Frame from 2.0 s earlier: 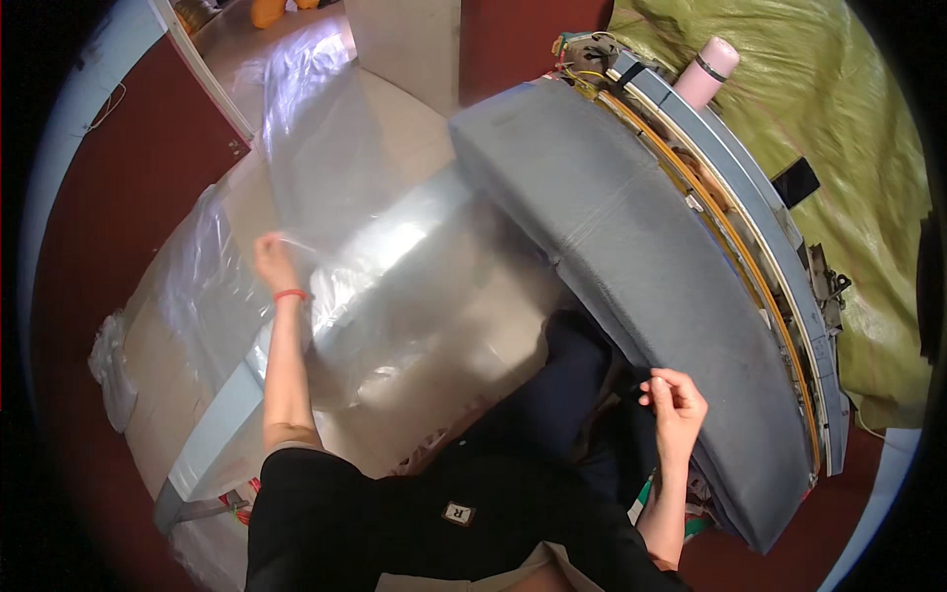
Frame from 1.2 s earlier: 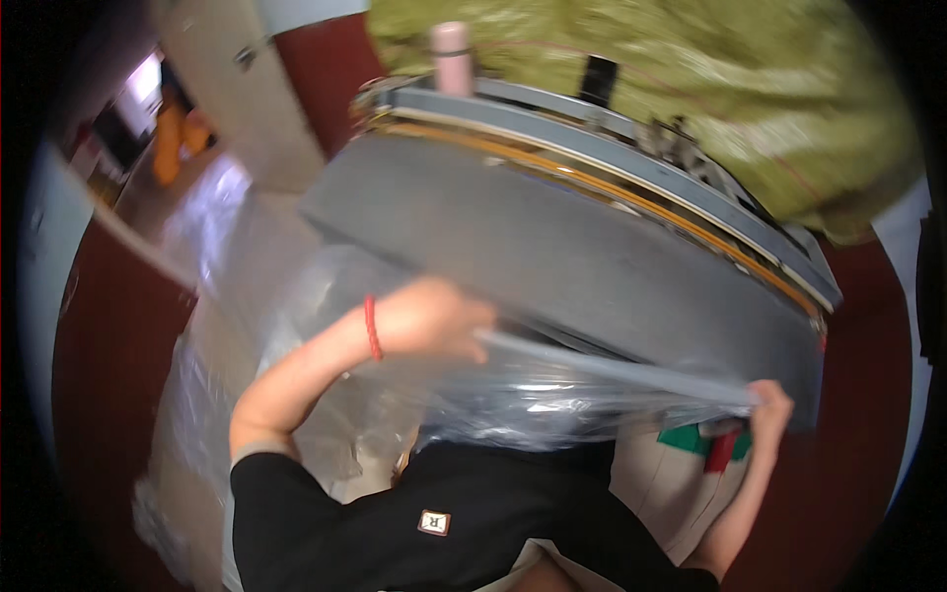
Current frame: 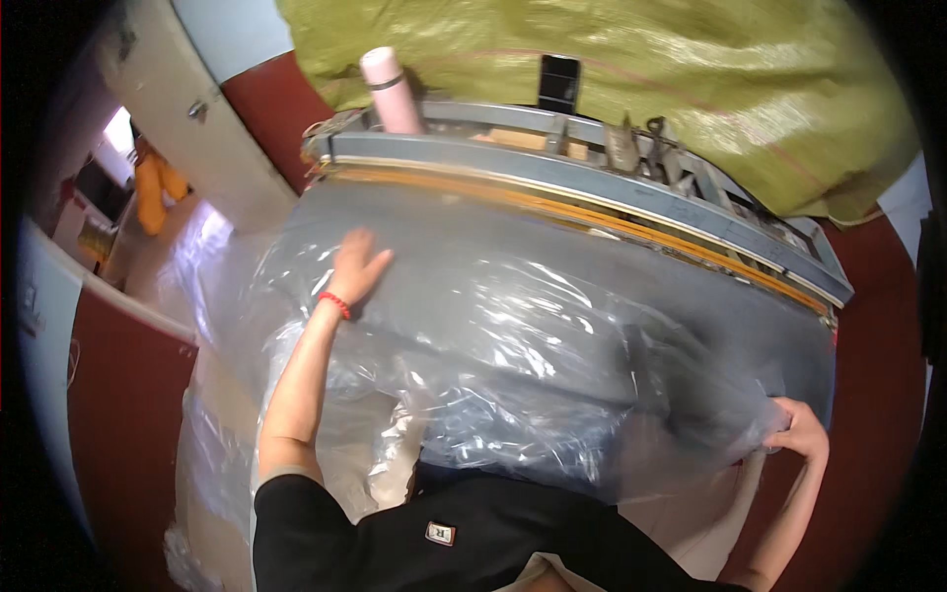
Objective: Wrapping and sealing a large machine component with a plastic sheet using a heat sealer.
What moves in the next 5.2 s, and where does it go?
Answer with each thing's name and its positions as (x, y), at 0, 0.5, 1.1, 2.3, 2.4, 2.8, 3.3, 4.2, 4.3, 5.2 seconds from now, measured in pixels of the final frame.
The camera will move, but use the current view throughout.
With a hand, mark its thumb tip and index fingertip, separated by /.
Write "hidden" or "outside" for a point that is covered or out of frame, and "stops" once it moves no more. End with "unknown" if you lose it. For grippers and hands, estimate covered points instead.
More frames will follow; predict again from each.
large clear plastic sheet: (496, 355) (552, 353) (538, 358) (383, 373) (386, 373) (348, 392) (320, 377) (373, 373) (372, 371) (310, 367)
left hand: (380, 251)/(366, 234) (344, 227)/(330, 207) (294, 204)/(288, 193) (262, 542)/(260, 543) (264, 530)/(264, 530) (257, 582)/(257, 579) (245, 415)/(240, 386) (157, 361)/(156, 355) (162, 359)/(161, 352) (93, 356)/(95, 352)
right hand: (774, 433)/(778, 413) (768, 367)/(777, 350) (778, 402)/(797, 394) (709, 231)/(724, 204) (701, 228)/(716, 200) (712, 240)/(724, 214) (344, 406)/(321, 365) (575, 418)/(582, 416) (585, 412)/(590, 411) (442, 412)/(444, 404)

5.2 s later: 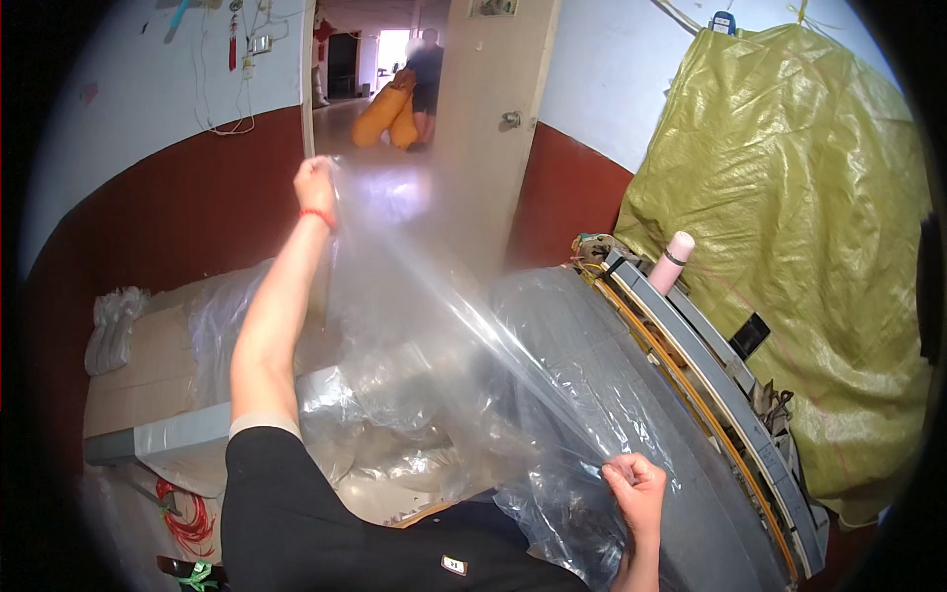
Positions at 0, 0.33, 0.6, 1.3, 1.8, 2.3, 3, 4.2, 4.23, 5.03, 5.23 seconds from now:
large clear plastic sheet: (444, 370) (460, 369) (501, 421) (567, 505) (579, 521) (582, 517) (586, 517) (564, 550) (561, 550) (568, 517) (583, 517)
left hand: (324, 161)/(328, 161) (298, 185)/(305, 182) (411, 317)/(409, 318) (619, 380)/(614, 380) (627, 399)/(622, 396) (627, 401)/(622, 400) (628, 402)/(623, 400) (607, 391)/(604, 391) (607, 391)/(603, 391) (627, 394)/(620, 392) (631, 395)/(621, 392)
right hand: (606, 474)/(611, 471) (647, 502)/(654, 500) (717, 547)/(723, 544) outside outside outside outside (795, 550)/(800, 537) (796, 550)/(801, 537) unknown

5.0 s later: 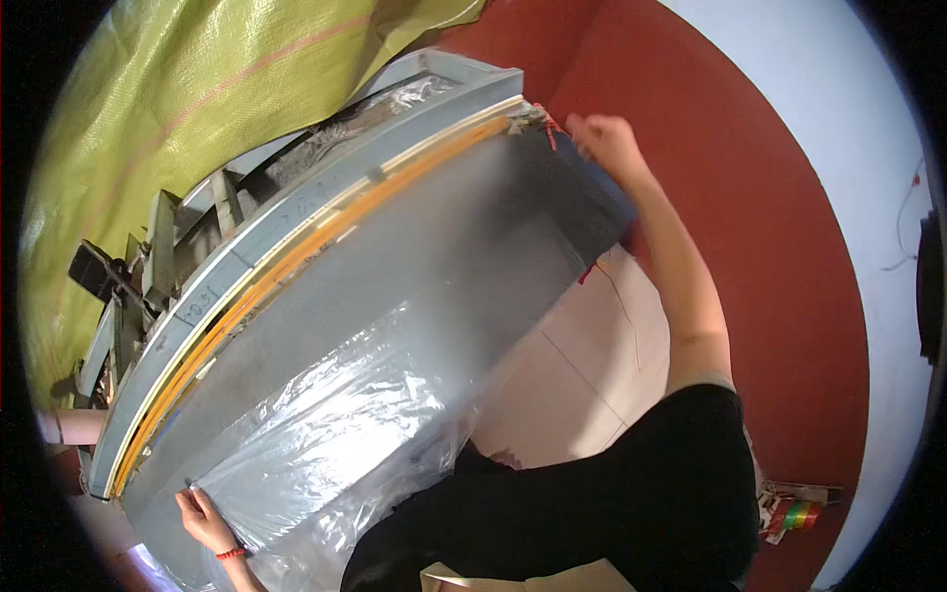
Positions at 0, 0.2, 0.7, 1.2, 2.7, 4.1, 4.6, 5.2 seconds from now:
large clear plastic sheet: (355, 422) (357, 428) (361, 447) (338, 485) (305, 514) (292, 433) (284, 454) (284, 566)
left hand: (193, 490)/(195, 497) (192, 486)/(194, 495) (195, 483)/(194, 490) (227, 540)/(225, 534) (185, 529)/(177, 525) (121, 479)/(126, 480) (126, 488)/(131, 488) (183, 566)/(189, 565)
right hand: (569, 126)/(578, 145) (569, 234)/(583, 236) (541, 222)/(551, 221) (551, 207)/(556, 203) (620, 158)/(615, 158) (509, 117)/(516, 118) (509, 107)/(499, 127) (219, 440)/(187, 399)

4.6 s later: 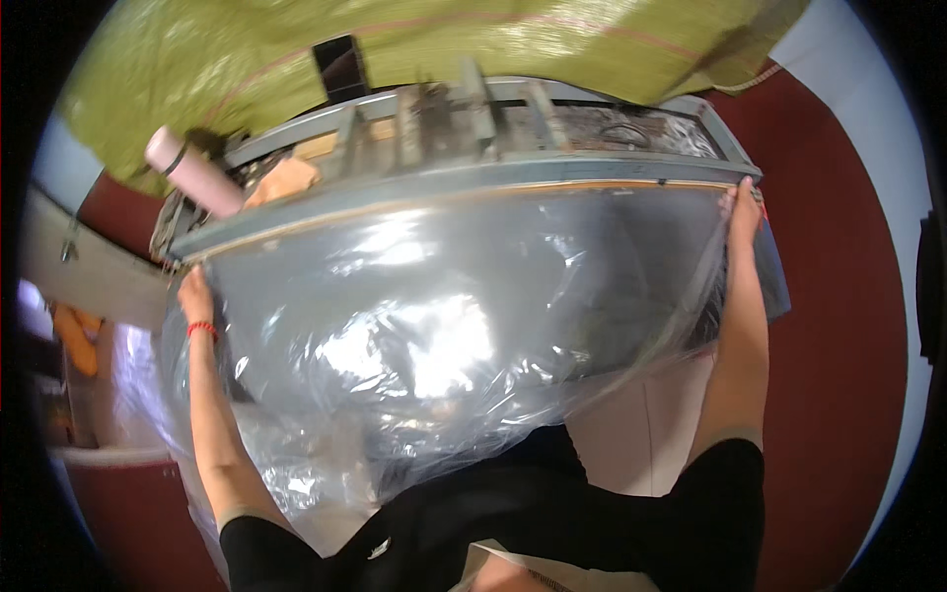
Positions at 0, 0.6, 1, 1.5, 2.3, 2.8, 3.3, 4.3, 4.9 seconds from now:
large clear plastic sheet: (436, 333) (370, 431) (355, 472) (310, 437) (375, 386) (503, 382) (556, 361) (384, 392) (389, 383)
left hand: (197, 267)/(199, 272) (232, 365)/(239, 370) (244, 416)/(237, 419) (94, 390)/(91, 379) (210, 310)/(190, 284) (557, 289)/(557, 287) (734, 298)/(727, 288) (205, 391)/(192, 365) (244, 331)/(234, 311)
right hand: (746, 181)/(730, 191) (460, 268)/(462, 211) (529, 321)/(539, 317) (815, 276)/(812, 277) (768, 256)/(775, 263) (758, 255)/(763, 261) (757, 252)/(760, 260) (763, 249)/(768, 255) (763, 249)/(769, 255)

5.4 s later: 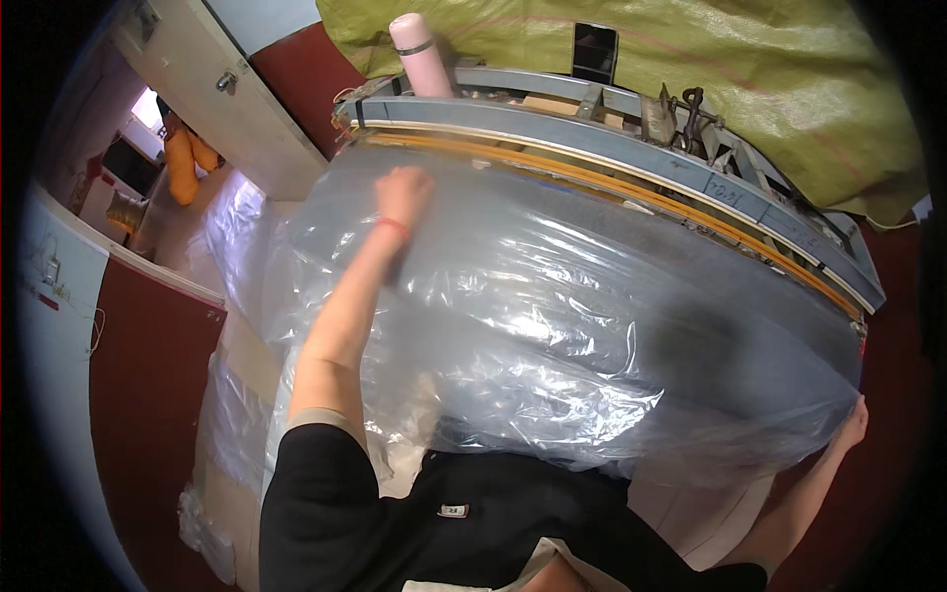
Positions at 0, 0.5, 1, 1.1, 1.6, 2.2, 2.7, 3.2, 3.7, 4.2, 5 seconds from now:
large clear plastic sheet: (518, 333) (579, 335) (613, 323) (616, 321) (599, 325) (524, 358) (423, 381) (378, 349) (450, 348) (419, 345) (470, 307)
left hand: (430, 183)/(424, 181) (410, 158)/(407, 168) (385, 136)/(383, 145) (378, 139)/(380, 149) (381, 145)/(379, 158) (410, 230)/(411, 237) (360, 317)/(354, 316) (199, 200)/(196, 198) (343, 215)/(328, 194) (359, 202)/(344, 186) unknown
right hand: (863, 397)/(859, 396) (880, 380)/(874, 376) (849, 305)/(846, 315) (853, 312)/(851, 319) (861, 320)/(857, 319) (659, 251)/(668, 212) (763, 310)/(763, 311) (870, 423)/(871, 422) (852, 387)/(850, 389) (876, 313)/(876, 317) (889, 136)/(887, 138)

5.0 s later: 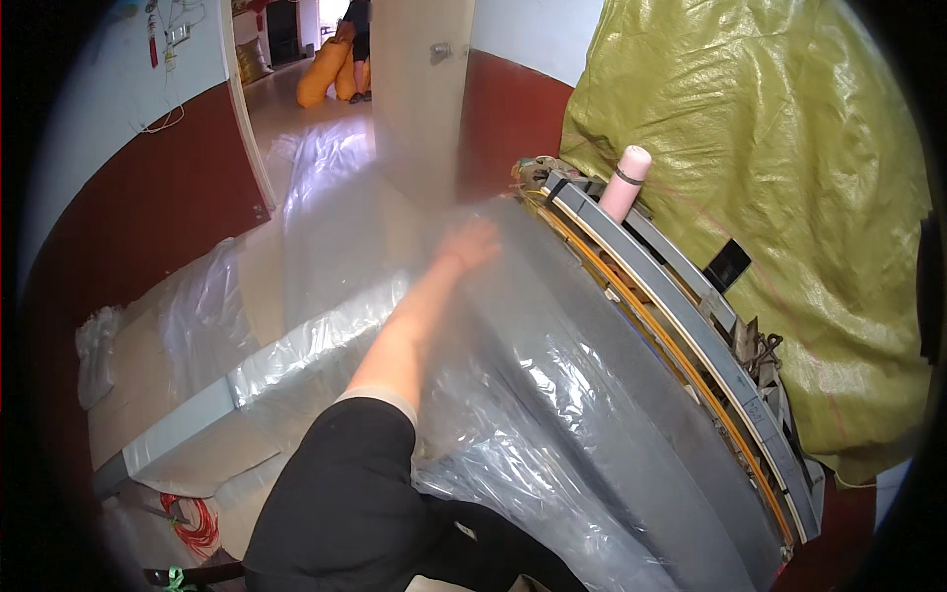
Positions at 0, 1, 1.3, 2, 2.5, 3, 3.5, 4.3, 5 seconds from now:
large clear plastic sheet: (496, 385) (589, 455) (643, 524) (622, 520) (613, 503) (513, 464) (558, 471) (632, 481) (642, 462)
right hand: (887, 413)/(884, 415) outside outside outside outside outside outside (786, 562)/(782, 563) (781, 525)/(781, 528)

